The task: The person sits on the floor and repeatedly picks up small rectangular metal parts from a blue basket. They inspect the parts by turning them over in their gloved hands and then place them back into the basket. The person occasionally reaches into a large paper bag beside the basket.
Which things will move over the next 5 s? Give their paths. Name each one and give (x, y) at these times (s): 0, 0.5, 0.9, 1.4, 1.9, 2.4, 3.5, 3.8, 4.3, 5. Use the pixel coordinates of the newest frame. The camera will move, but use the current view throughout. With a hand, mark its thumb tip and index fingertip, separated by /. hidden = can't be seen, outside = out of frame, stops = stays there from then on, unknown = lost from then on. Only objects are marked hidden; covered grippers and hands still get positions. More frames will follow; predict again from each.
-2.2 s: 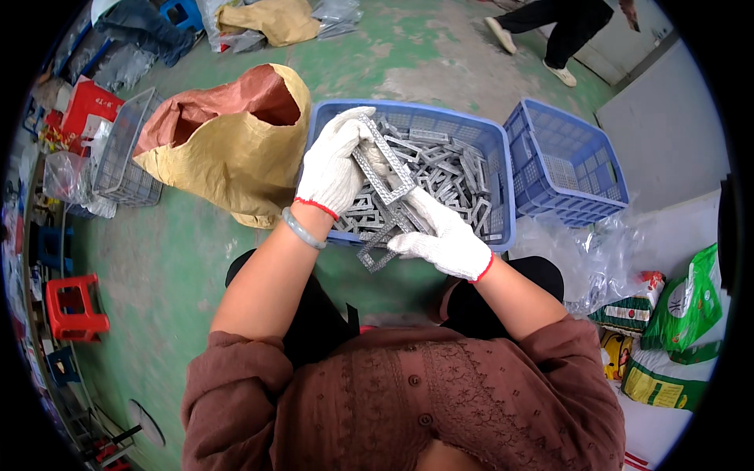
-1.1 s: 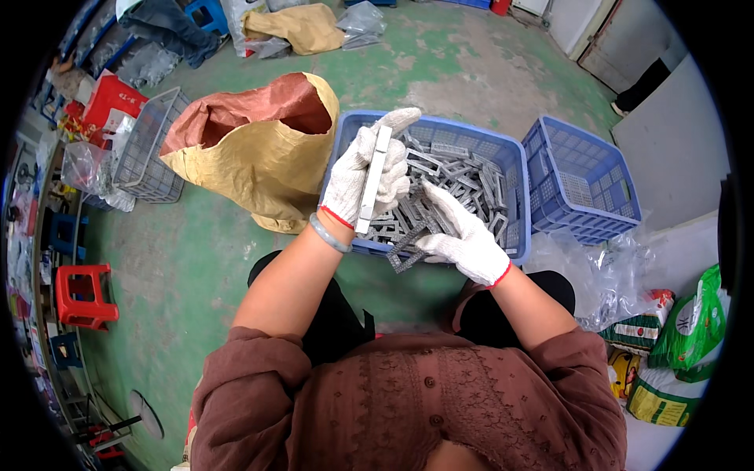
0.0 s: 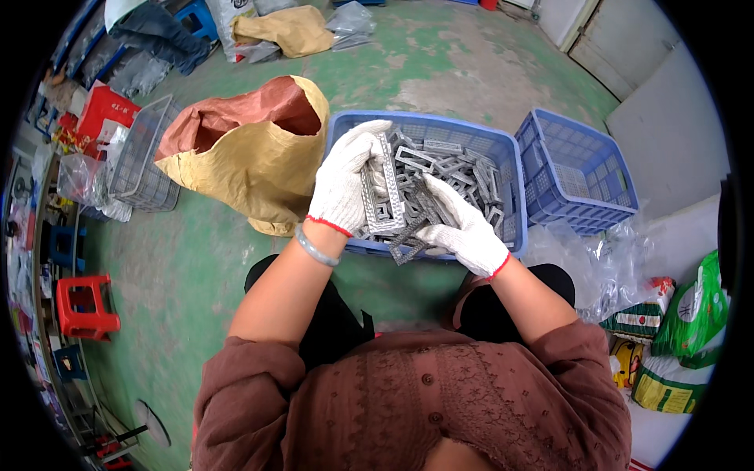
yellow woven sack with red lining: (252, 153) (252, 153) (252, 153) (266, 152) (277, 194) (275, 207) (263, 142) stops
rectangular metal frame part: (382, 183) (397, 160) (235, 90) (231, 108) hidden hidden hidden hidden hidden hidden
rectangular metal frame part: (412, 241) (417, 238) (418, 227) (423, 219) (445, 174) (449, 180) (446, 190) (443, 172) (430, 150) (347, 142)
rectangular metal frame part: hidden hidden hidden hidden (434, 201) hidden (454, 222) (454, 208) (444, 210) (440, 222)
rectangular metal frame part: (434, 206) (442, 206) (444, 193) (451, 183) (476, 161) (488, 163) (484, 169) (487, 179) (487, 188) (477, 186)
left hand: (369, 142)/(383, 125) (366, 137)/(367, 119) (216, 62)/(209, 46) (220, 116)/(223, 92) (401, 175)/(381, 174) (252, 243)/(252, 211) (405, 206)/(430, 158) (409, 182)/(418, 149) (406, 171)/(412, 157) (295, 98)/(340, 114)
right hand: (429, 235)/(427, 179) (431, 233)/(428, 177) (438, 221)/(435, 166) (446, 206)/(447, 156) (482, 181)/(477, 132) (492, 175)/(491, 132) (498, 172)/(486, 136) (508, 172)/(485, 142) (497, 175)/(476, 140) (488, 189)/(467, 147)

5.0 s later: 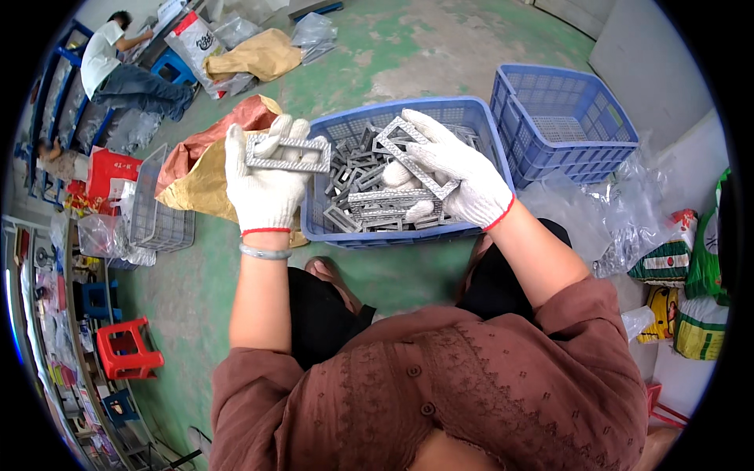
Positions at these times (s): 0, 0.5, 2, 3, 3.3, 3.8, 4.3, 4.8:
rectangular metal frame part: (287, 153) (326, 218) (325, 200) (329, 196) (322, 196) (318, 198) (336, 211) (321, 207)
rectangular metal frame part: (389, 200) (392, 193) (379, 186) (371, 189) (373, 188) (368, 196) (370, 236) (354, 232)
rectangular metal frame part: (417, 157) (420, 136) (428, 138) (424, 141) (422, 148) (407, 166) (390, 191) (377, 191)
left hand: (235, 131)/(274, 132) (312, 171)/(341, 189) (352, 205)/(346, 176) (350, 197)/(349, 175) (344, 196)/(341, 170) (337, 196)/(336, 175) (340, 212)/(344, 205) (329, 213)/(332, 200)
right hand: (421, 157)/(402, 123) (426, 160)/(414, 103) (423, 152)/(432, 105) (414, 168)/(431, 110) (416, 171)/(427, 116) (405, 189)/(410, 133) (397, 226)/(380, 177) (412, 235)/(378, 162)

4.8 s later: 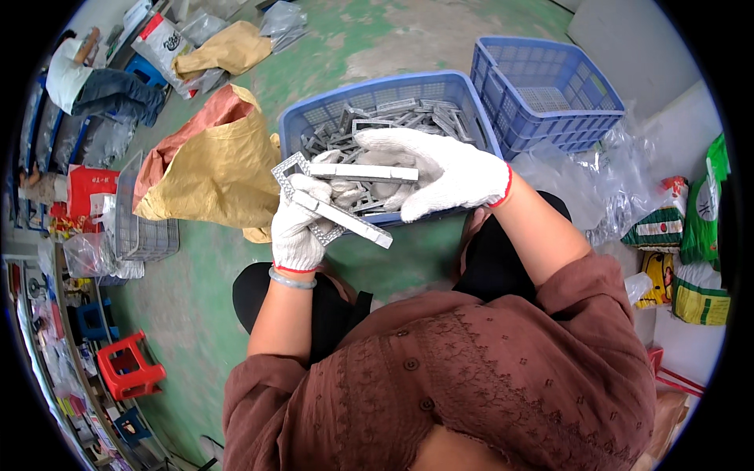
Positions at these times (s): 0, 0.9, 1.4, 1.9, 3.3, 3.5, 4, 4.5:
rectangular metal frame part: (304, 195) (310, 197) (306, 199) (318, 202) (354, 211) (359, 214) stops
rectangular metal frame part: (342, 219) (347, 221) (350, 232) (362, 242) (389, 254) (395, 256) stops
rectangular metal frame part: (363, 173) (357, 170) (364, 173) (377, 167) (388, 163) (394, 168) (401, 163) (403, 167)
left hand: (314, 201)/(315, 187) (326, 199)/(328, 159) (328, 209)/(329, 164) (348, 224)/(345, 196) (375, 242)/(377, 227) (375, 240)/(388, 222) (378, 245)/(386, 222) (388, 252)/(385, 196)
right hand: (406, 217)/(361, 141) (389, 188)/(363, 150) (405, 175)/(372, 148) (410, 156)/(379, 127) (400, 132)/(382, 114) (398, 127)/(379, 112) (398, 128)/(373, 104) (393, 128)/(363, 105)

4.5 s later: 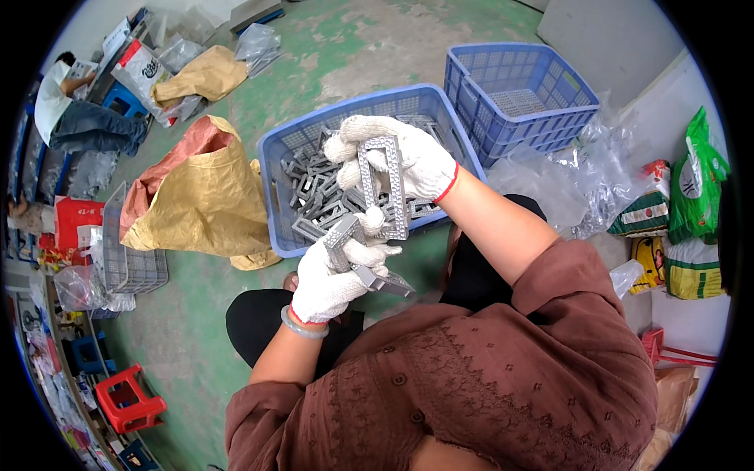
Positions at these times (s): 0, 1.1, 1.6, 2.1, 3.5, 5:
rectangular metal frame part: (342, 241) (269, 229) (281, 223) (289, 219) (283, 220) (124, 137)
rectangular metal frame part: (383, 280) (302, 237) (314, 228) (300, 215) (292, 216) hidden
rectangular metal frame part: (383, 187) (312, 180) (312, 197) (313, 203) (309, 209) hidden
left hand: (375, 272)/(367, 217) (271, 227)/(275, 192) (286, 216)/(287, 180) (296, 219)/(292, 189) (291, 221)/(295, 174) (141, 141)/(128, 123)
right hand: (370, 150)/(340, 129) (354, 174)/(332, 152) (346, 223)/(328, 200) (353, 238)/(329, 217) (362, 238)/(320, 225) (347, 200)/(335, 174)

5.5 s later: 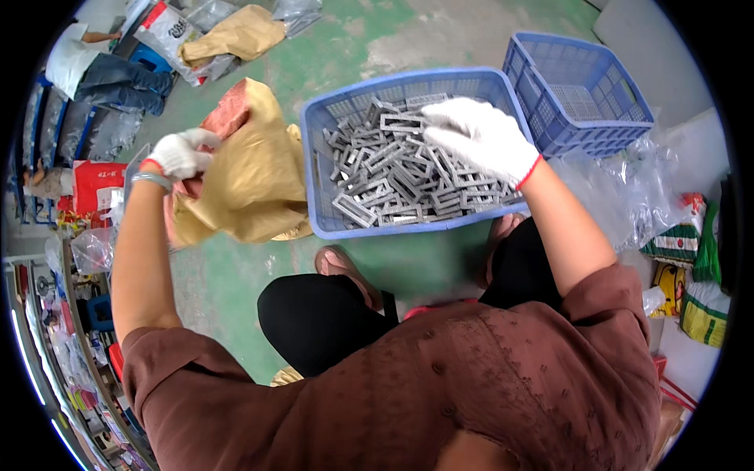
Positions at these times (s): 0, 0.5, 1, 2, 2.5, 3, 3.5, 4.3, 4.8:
yellow woven sack with red lining: (238, 171) (260, 231) (255, 217) (231, 189) stops
rectangular metal frame part: hidden hidden hidden hidden hidden hidden hidden (452, 152) (414, 126)
left hand: (205, 158)/(206, 146) (222, 254)/(207, 242) (203, 264)/(199, 258) (260, 198)/(212, 129) (401, 231)/(386, 201) (400, 223)/(385, 198) (402, 224)/(390, 202) (404, 225)/(389, 198) (374, 140)/(421, 170)
right hand: (432, 137)/(428, 116) (442, 152)/(442, 143) (443, 156)/(441, 144) (482, 200)/(469, 174) (482, 195)/(473, 178) (464, 176)/(456, 160) (462, 165)/(456, 163) (453, 154)/(461, 149) (432, 108)/(421, 105)

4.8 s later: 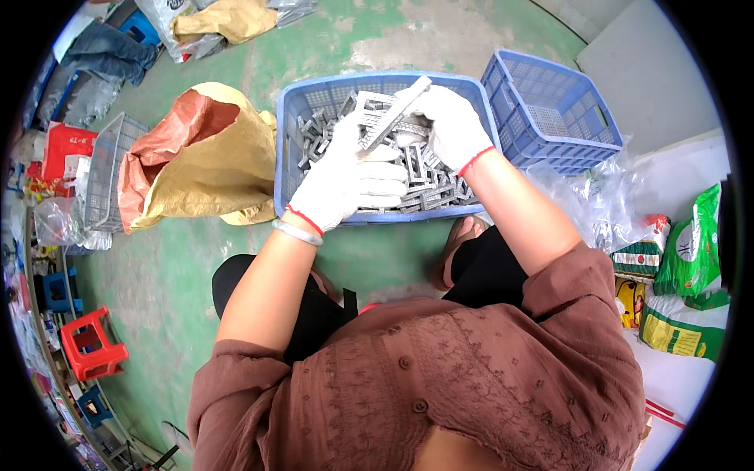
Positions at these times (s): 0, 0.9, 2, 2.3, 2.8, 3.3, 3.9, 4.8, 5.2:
rectangular metal frame part: (395, 115) (401, 140) (403, 148) (385, 151) (336, 166) (359, 171) (353, 175) (344, 181) (351, 190)
rectangular metal frame part: (383, 114) (420, 160) (407, 168) (407, 155) (405, 131) (411, 135) (411, 140) (442, 115) (603, 179)
left hand: (357, 118)/(396, 156) (384, 155)/(375, 137) (374, 155)/(373, 127) (359, 141)/(354, 108) (328, 138)/(336, 122) (367, 159)/(359, 105) (369, 150)/(370, 122) (347, 131)/(353, 128) (356, 145)/(362, 144)
right hand: (415, 101)/(404, 97) (429, 141)/(415, 119) (425, 148)/(408, 130) (420, 153)/(403, 132) (443, 119)/(433, 93) (439, 116)/(420, 114) (440, 113)/(423, 123) (482, 114)/(461, 115) (606, 182)/(601, 184)

